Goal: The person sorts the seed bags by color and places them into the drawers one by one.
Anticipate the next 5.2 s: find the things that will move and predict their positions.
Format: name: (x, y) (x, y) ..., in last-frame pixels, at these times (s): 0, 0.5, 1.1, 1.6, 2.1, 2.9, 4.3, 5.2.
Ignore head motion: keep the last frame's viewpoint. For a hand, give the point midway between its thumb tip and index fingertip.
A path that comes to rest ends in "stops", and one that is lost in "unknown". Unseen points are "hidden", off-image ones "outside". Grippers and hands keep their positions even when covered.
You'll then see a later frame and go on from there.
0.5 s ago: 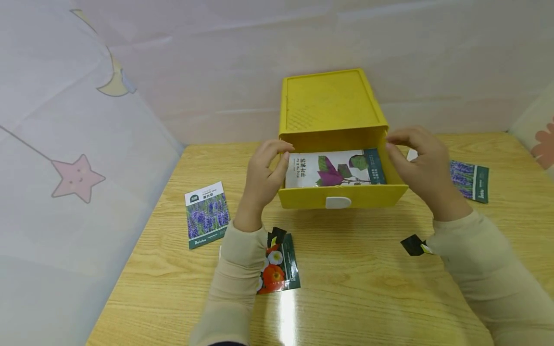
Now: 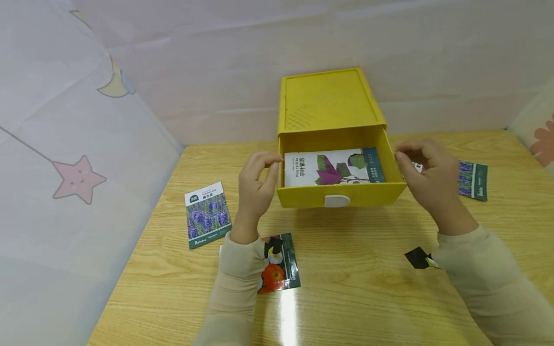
yellow drawer with white handle: (338, 186) (338, 186) (338, 186) (338, 185) (338, 182) (336, 172) (334, 157) (333, 152)
left hand: (284, 161) (280, 177) (286, 196) (286, 196) (287, 192) (287, 182) (289, 166) (289, 160)
right hand: (406, 151) (412, 170) (411, 192) (408, 195) (408, 192) (403, 179) (396, 161) (389, 154)

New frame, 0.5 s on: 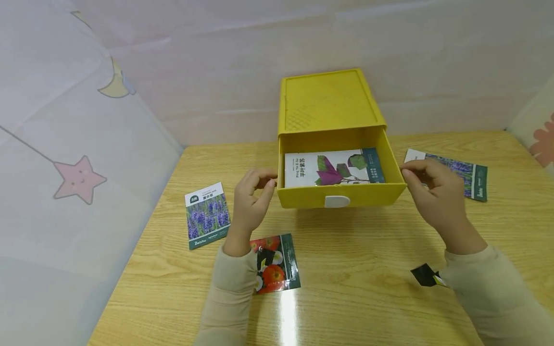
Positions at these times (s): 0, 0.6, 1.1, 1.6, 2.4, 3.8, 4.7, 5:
yellow drawer with white handle: (338, 186) (338, 186) (338, 186) (338, 182) (336, 172) (334, 157) (333, 152) (332, 150)
left hand: (280, 178) (286, 196) (287, 197) (287, 193) (287, 182) (289, 167) (289, 161) (289, 159)
right hand: (412, 171) (411, 192) (408, 195) (408, 192) (403, 180) (396, 162) (388, 154) (387, 152)

